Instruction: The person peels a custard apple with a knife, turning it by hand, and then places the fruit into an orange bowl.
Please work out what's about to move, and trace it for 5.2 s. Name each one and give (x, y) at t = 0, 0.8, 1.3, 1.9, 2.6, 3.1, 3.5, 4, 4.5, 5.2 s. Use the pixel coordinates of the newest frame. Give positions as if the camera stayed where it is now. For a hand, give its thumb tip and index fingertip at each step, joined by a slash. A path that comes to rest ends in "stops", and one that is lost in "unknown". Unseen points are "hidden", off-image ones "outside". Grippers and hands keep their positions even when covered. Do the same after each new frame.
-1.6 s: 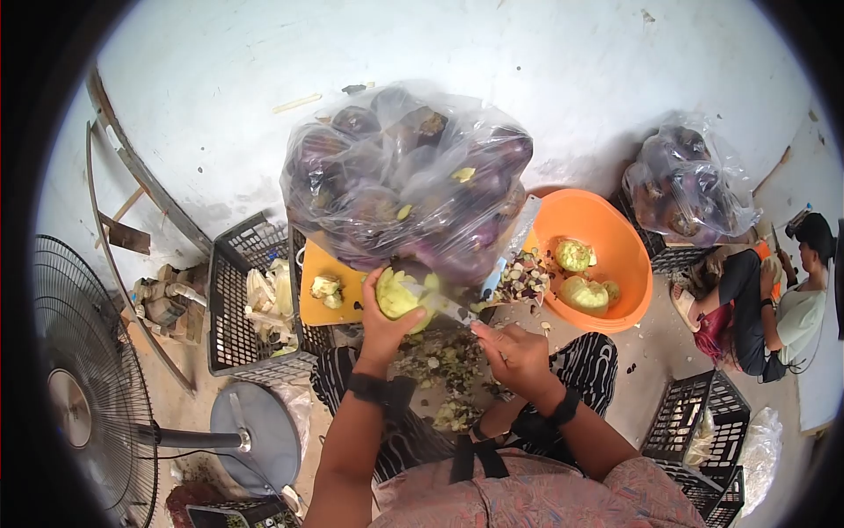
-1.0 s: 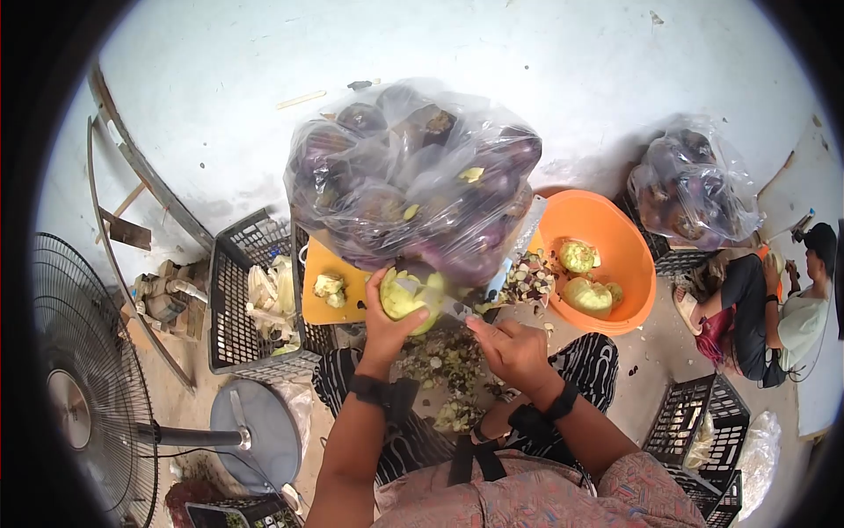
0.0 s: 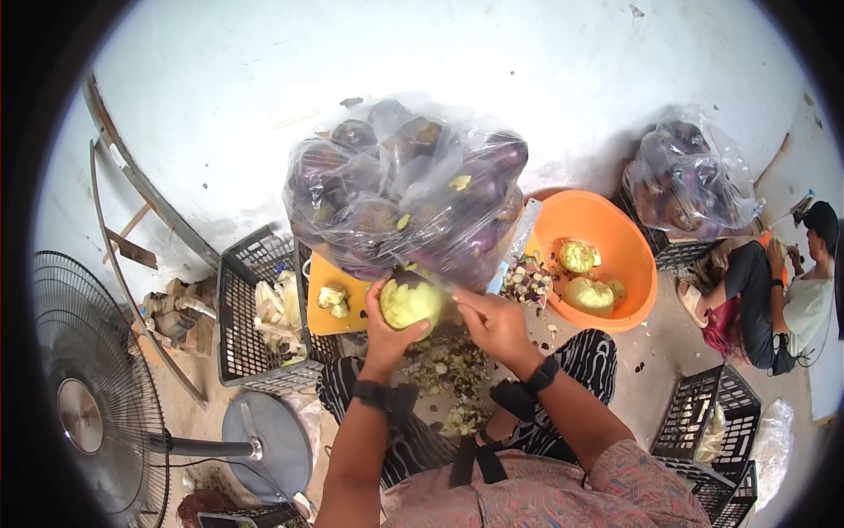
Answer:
small paring knife: (443, 285) (454, 311) (456, 312) (448, 306) (440, 284) (456, 308) (456, 308) (446, 298) (453, 313) (446, 300)
right hand: (459, 308)/(455, 292) (490, 338)/(478, 324) (494, 338)/(481, 326) (477, 330)/(465, 314) (458, 302)/(452, 286) (486, 337)/(479, 319) (480, 333)/(473, 315) (462, 316)/(456, 299) (479, 345)/(473, 325) (469, 331)/(465, 313)

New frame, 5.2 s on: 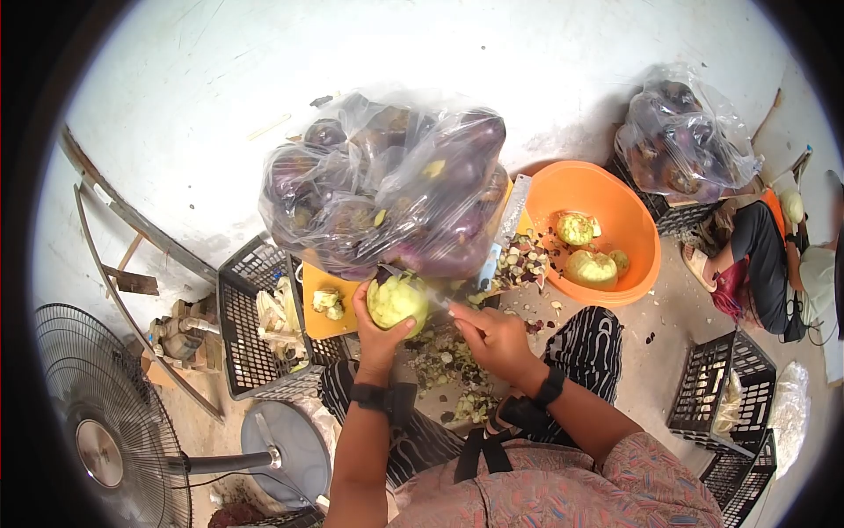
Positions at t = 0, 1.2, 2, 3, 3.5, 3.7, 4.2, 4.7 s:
small paring knife: (431, 294) (465, 301) (430, 308) (432, 301) (409, 289) (416, 294) stops
left hand: (411, 317)/(373, 280) (368, 309)/(373, 279) (414, 319)/(363, 272) (419, 320)/(367, 274) (418, 319)/(365, 277) (419, 320)/(365, 277) (421, 327)/(369, 285) (413, 320)/(362, 280)
right hand: (459, 324)/(453, 306) (477, 323)/(476, 299) (473, 335)/(456, 316) (468, 327)/(456, 307) (440, 313)/(427, 293) (453, 318)/(438, 299) (449, 317)/(433, 299) (455, 312)/(435, 294)

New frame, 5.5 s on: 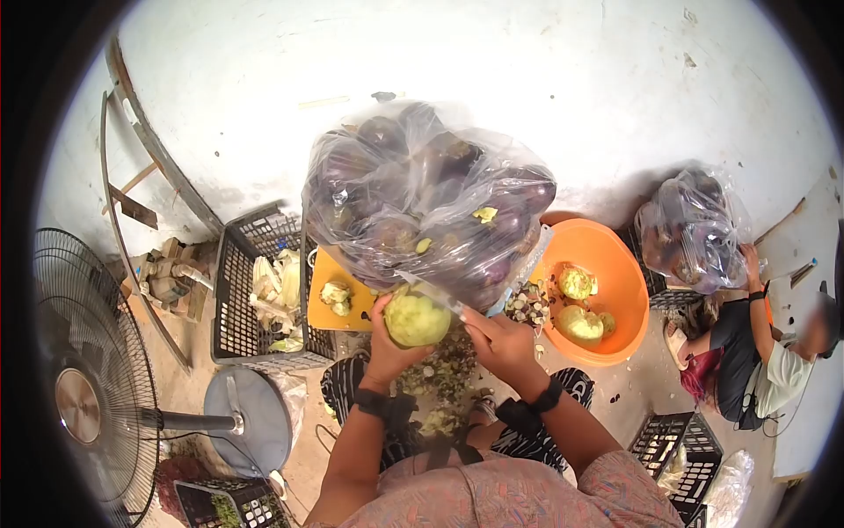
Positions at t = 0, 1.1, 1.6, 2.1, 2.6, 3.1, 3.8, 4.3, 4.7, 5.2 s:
small paring knife: (446, 300) (442, 314) (436, 301) (461, 330) (457, 330) (448, 318) (455, 313) (457, 328) stops
right hand: (468, 327)/(463, 311) (465, 340)/(460, 322) (453, 319)/(450, 306) (479, 356)/(476, 339) (474, 358)/(471, 340) (469, 346)/(466, 329) (469, 336)/(469, 319) (475, 354)/(475, 335) (468, 343)/(467, 325) (473, 345)/(472, 328)

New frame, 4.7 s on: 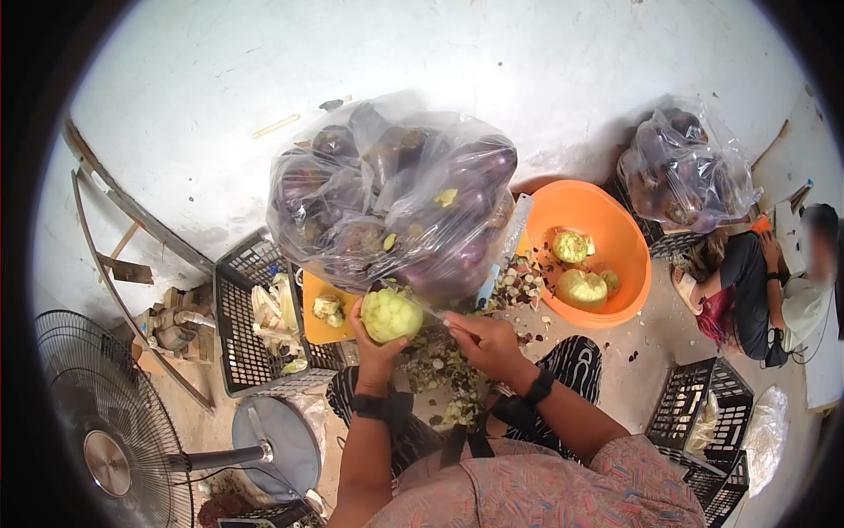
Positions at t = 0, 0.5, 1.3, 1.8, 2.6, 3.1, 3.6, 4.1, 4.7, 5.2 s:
small paring knife: (434, 314) (434, 313) (439, 314) (431, 298) (442, 326) (438, 322) (433, 314) (443, 331) (437, 328) (431, 322)
right hand: (453, 331)/(447, 313) (459, 332)/(454, 316) (464, 335)/(457, 318) (449, 316)/(444, 300) (465, 352)/(460, 334) (462, 348)/(457, 328) (447, 333)/(444, 316) (463, 356)/(461, 337) (458, 356)/(455, 337) (445, 346)/(444, 326)

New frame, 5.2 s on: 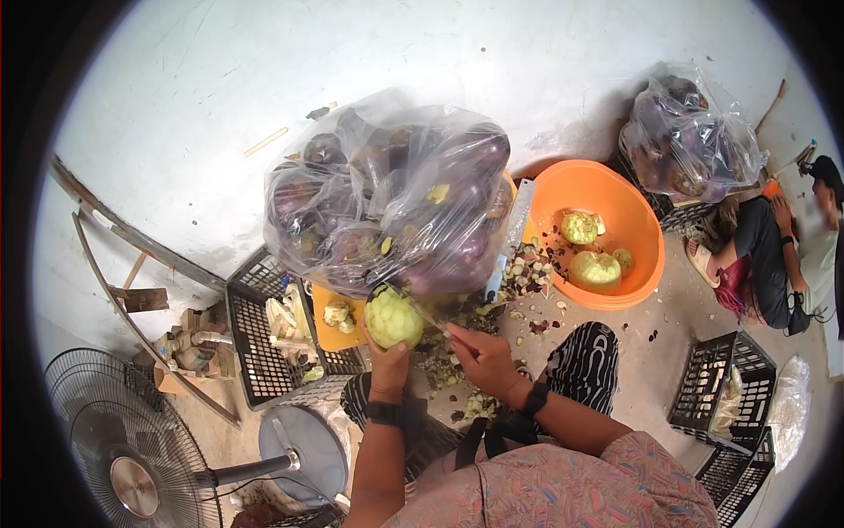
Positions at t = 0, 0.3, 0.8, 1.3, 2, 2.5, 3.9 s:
small paring knife: (435, 322) (428, 315) (444, 325) (446, 338) (443, 329) (437, 327) (439, 308)
right hand: (451, 345)/(448, 325) (441, 331)/(440, 312) (469, 347)/(464, 330) (474, 362)/(465, 346) (475, 356)/(463, 340) (469, 355)/(457, 338) (460, 328)/(455, 311)

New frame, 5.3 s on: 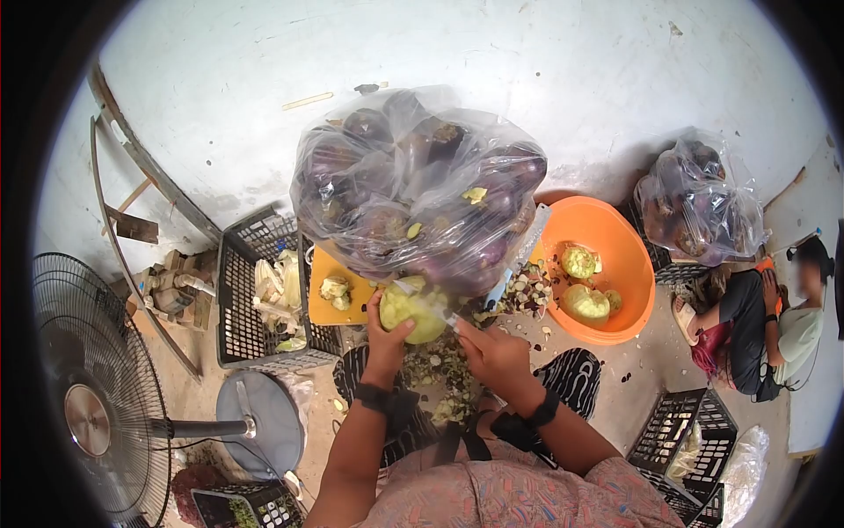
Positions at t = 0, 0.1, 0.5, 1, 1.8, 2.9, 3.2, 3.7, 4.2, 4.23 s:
small paring knife: (443, 312) (450, 317) (444, 310) (444, 308) (460, 321) (456, 323) stops
right hand: (462, 340)/(456, 323) (469, 345)/(465, 329) (463, 337)/(459, 318) (462, 334)/(458, 316) (481, 349)/(478, 333) (478, 352)/(473, 333) stops

